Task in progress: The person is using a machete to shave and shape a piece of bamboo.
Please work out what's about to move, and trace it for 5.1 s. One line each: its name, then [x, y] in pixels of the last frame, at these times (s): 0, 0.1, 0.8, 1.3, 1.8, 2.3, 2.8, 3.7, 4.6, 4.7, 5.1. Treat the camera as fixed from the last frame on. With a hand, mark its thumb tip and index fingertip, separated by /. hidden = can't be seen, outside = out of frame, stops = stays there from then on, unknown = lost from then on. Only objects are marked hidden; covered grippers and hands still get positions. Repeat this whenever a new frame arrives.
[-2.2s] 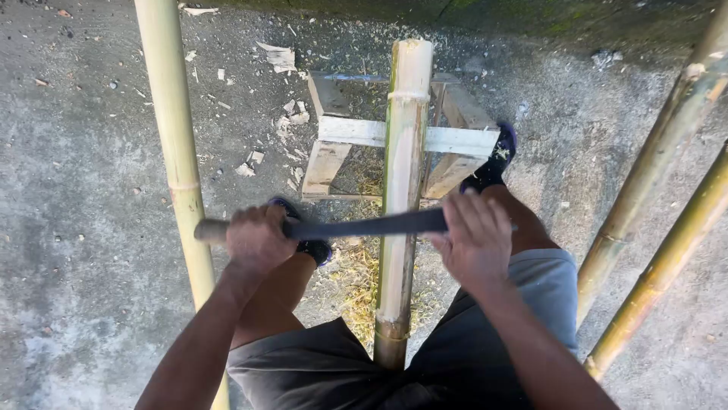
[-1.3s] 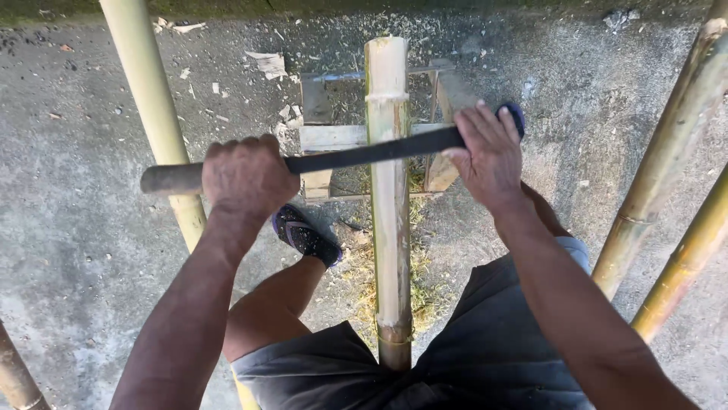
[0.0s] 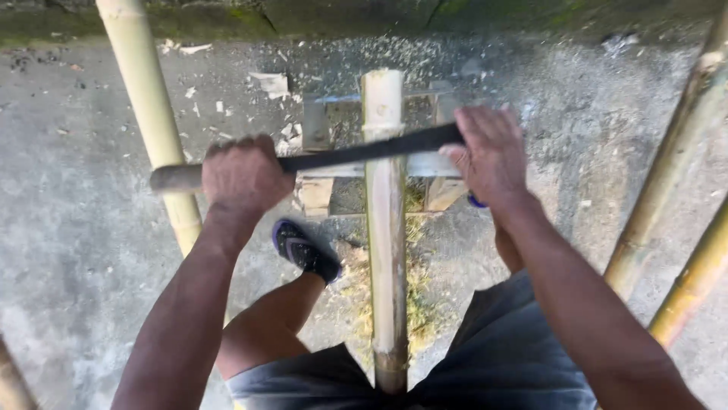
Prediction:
machete with wooden handle: [332, 157] [334, 142] [330, 122] [336, 135] [287, 75] [263, 209] [326, 218] [344, 197] [337, 257] [338, 271] [347, 314]
partly shaved bamboo pole: [387, 233] [387, 233] [387, 233] [387, 233] [387, 233] [387, 233] [408, 272] [418, 260] [408, 282] [409, 287] [413, 295]
left hand: [289, 154]/[262, 167] [285, 150]/[264, 167] [286, 157]/[267, 151] [293, 141]/[263, 153] [267, 98]/[247, 101] [310, 284]/[305, 284] [349, 282]/[344, 280] [365, 290]/[354, 290] [357, 320]/[356, 298] [357, 327]/[356, 308] [356, 339]/[359, 336]
right hand: [442, 142]/[457, 102] [443, 137]/[458, 105] [446, 140]/[461, 102] [449, 131]/[469, 93] [425, 51]/outside [348, 156]/[351, 112] [381, 346]/[405, 311] [379, 375]/[417, 345] [386, 399]/[424, 358] [390, 402]/[428, 361] outside/[434, 373]

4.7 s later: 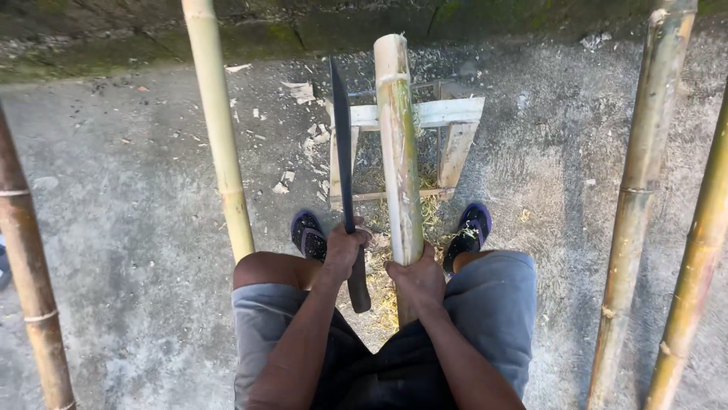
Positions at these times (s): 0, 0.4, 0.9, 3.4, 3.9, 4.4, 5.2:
machete with wooden handle: [346, 186] [354, 216] [351, 224] [357, 83] [353, 82] [362, 93] [391, 205]
left hand: [365, 232]/[363, 221] [363, 237]/[367, 241] [365, 245]/[366, 250] [355, 87]/[334, 105] [355, 87]/[332, 101] [357, 99]/[331, 114] [376, 216]/[351, 224]
right hand: [390, 265]/[422, 241] [399, 276]/[430, 254] [401, 272]/[428, 248] unknown

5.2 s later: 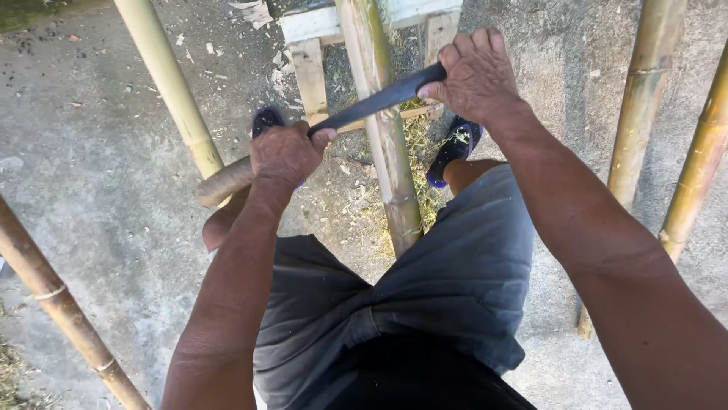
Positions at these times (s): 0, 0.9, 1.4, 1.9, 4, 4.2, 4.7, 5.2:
machete with wooden handle: [350, 115] [355, 160] outside outside outside outside [345, 125] [363, 184]
left hand: [332, 129]/[306, 143] [337, 175]/[311, 182] outside/[275, 2] outside/[279, 9] outside [315, 3]/[292, 22] [334, 133]/[310, 150] [346, 190]/[325, 202]
right hand: [417, 101]/[447, 63] [423, 149]/[450, 119] unknown

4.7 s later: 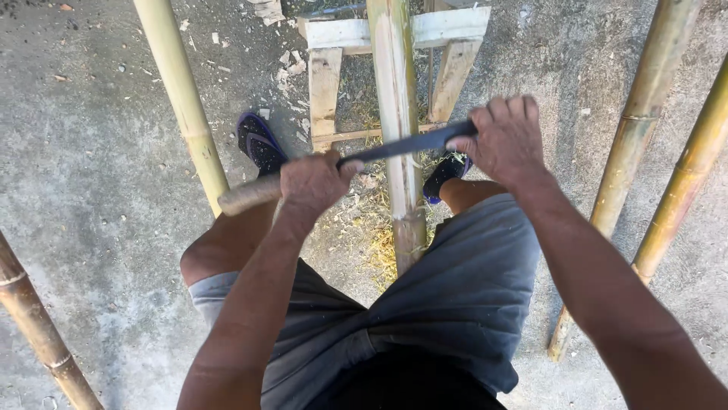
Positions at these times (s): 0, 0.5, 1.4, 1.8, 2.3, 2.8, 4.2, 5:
machete with wooden handle: [372, 154] [383, 215] outside [371, 87] [383, 202] [366, 42] [368, 111] outside
left hand: [361, 161]/[331, 173] [366, 219]/[341, 227] outside/[326, 6] [361, 95]/[332, 107] [371, 211]/[344, 220] [355, 49]/[322, 64] [350, 122]/[321, 137] outside
right hand: [447, 144]/[476, 119] [452, 205]/[471, 175] outside [445, 78]/[481, 54] [453, 195]/[476, 166] [447, 39]/[476, 14] [441, 104]/[467, 78] outside

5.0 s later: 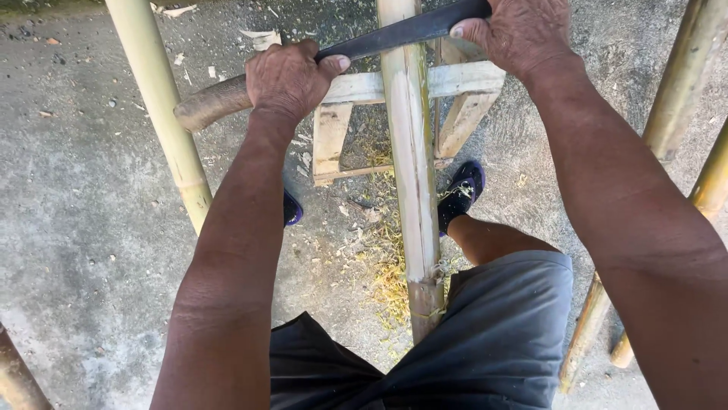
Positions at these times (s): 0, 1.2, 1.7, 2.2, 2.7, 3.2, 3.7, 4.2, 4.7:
machete with wooden handle: [358, 47] [383, 270] [377, 223] [351, 46] [367, 151] [381, 271] [375, 216] [347, 44] [353, 122]
left hand: [350, 63]/[318, 69] [371, 281]/[339, 285] [360, 237]/[328, 246] [343, 61]/[311, 71] [354, 166]/[323, 175] [365, 281]/[335, 284] [360, 230]/[326, 239] [333, 57]/[304, 64] [343, 137]/[314, 146]
right hand: [454, 42]/[473, 4] [463, 273]/[490, 239] [460, 225]/[486, 190] [444, 35]/outside [452, 142]/[482, 109] [460, 269]/[486, 238] [457, 216]/[480, 182] [439, 26]/outside [443, 114]/[470, 86]

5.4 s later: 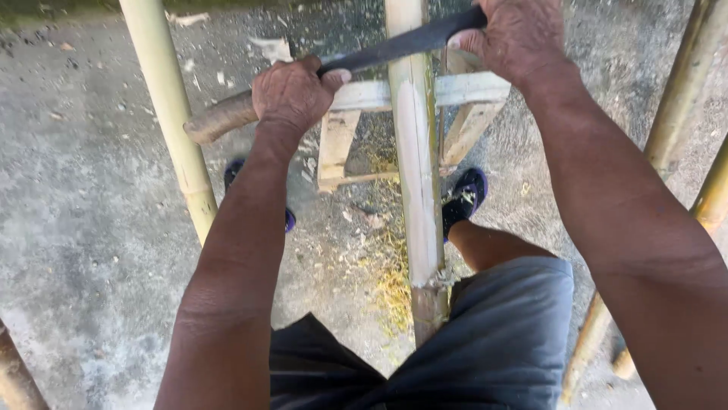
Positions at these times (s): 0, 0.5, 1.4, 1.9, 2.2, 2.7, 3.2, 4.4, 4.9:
machete with wooden handle: [362, 59] [367, 101] [363, 71] [371, 157] [372, 239] [374, 165] [383, 241] [393, 286] [391, 269]
left hand: [349, 74]/[319, 79] [350, 115]/[320, 128] [346, 88]/[321, 97] [355, 173]/[326, 178] [357, 252]/[326, 263] [357, 180]/[329, 193] [368, 254]/[337, 262] [377, 299]/[348, 298] [374, 280]/[345, 287]
right hand: [450, 47]/[468, 14] [454, 92]/[482, 65] [446, 56]/[469, 28] [451, 153]/[476, 120] [450, 238]/[475, 205] [451, 156]/[477, 134] [459, 237]/[486, 208] [466, 288]/[490, 259] [467, 279]/[489, 254]

